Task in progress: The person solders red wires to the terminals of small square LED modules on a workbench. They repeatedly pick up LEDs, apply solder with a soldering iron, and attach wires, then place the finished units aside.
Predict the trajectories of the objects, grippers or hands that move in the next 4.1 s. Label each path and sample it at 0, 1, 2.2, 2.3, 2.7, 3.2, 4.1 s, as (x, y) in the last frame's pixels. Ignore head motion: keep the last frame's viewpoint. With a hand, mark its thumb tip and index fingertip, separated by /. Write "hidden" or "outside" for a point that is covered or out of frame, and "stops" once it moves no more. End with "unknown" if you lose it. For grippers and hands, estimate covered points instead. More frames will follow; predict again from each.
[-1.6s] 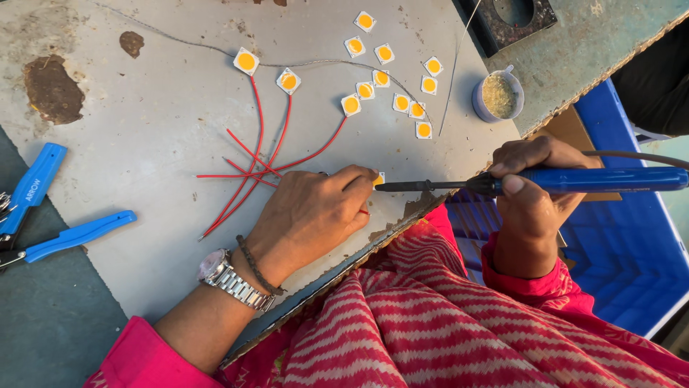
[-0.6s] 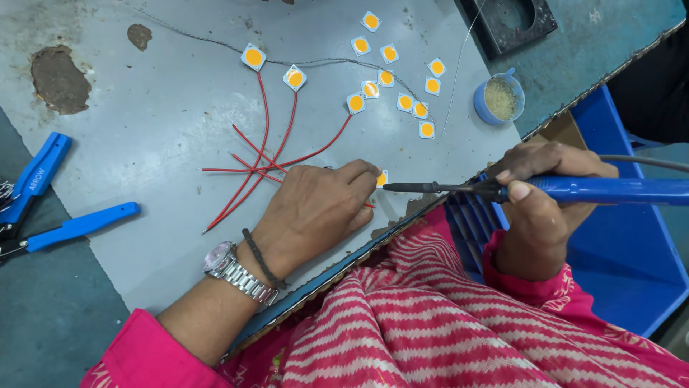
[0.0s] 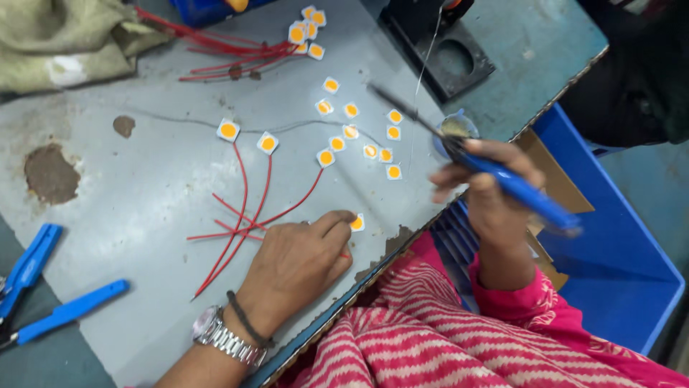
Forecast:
blue soldering iron: (479, 165) (396, 179) (502, 182) (509, 195) (494, 199) (486, 214) (484, 179)
LED module with red wire: (356, 222) (303, 143) stops
square LED module: (370, 152) (370, 152) (353, 210) (355, 210) (356, 207) stops
left hand: (347, 251)/(341, 237) (329, 215)/(329, 194) (343, 231)/(337, 224) (343, 232)/(338, 224) (345, 231)/(341, 220) (345, 231)/(340, 223) (337, 229)/(339, 222)
right hand: (479, 175)/(471, 149) (367, 216)/(381, 182) (517, 192)/(513, 163) (521, 192)/(514, 176) (474, 196)/(470, 192) (457, 210)/(456, 202) (491, 175)/(482, 169)

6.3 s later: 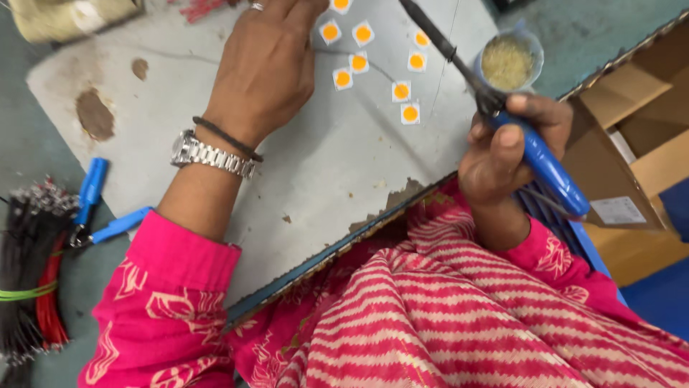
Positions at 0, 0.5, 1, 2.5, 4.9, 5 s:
blue soldering iron: (501, 116) (519, 125) (524, 115) (501, 100) hidden hidden
bundle of red and black wires: (32, 275) (32, 275) (32, 275) (32, 275) (260, 260) (265, 254)
right hand: (515, 136)/(521, 105) (531, 144)/(537, 106) (536, 145)/(543, 104) (501, 135)/(523, 90) (556, 29)/(534, 23) (490, 107)/(469, 101)

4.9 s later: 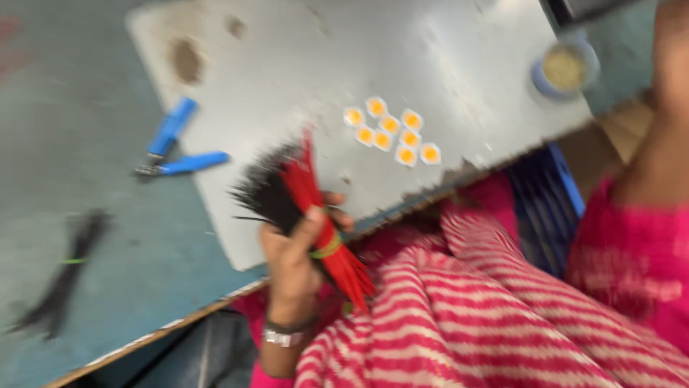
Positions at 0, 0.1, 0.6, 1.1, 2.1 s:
bundle of red and black wires: (307, 221) (313, 215) (314, 223) (320, 219) (289, 250)
left hand: (315, 208)/(318, 190) (321, 202)/(328, 187) (327, 213)/(328, 199) (330, 214)/(340, 199) (292, 245)/(273, 214)
right hand: (642, 27)/(617, 21) (568, 91)/(546, 86) (330, 200)/(326, 187) (322, 199)/(327, 188) (305, 216)/(297, 210)

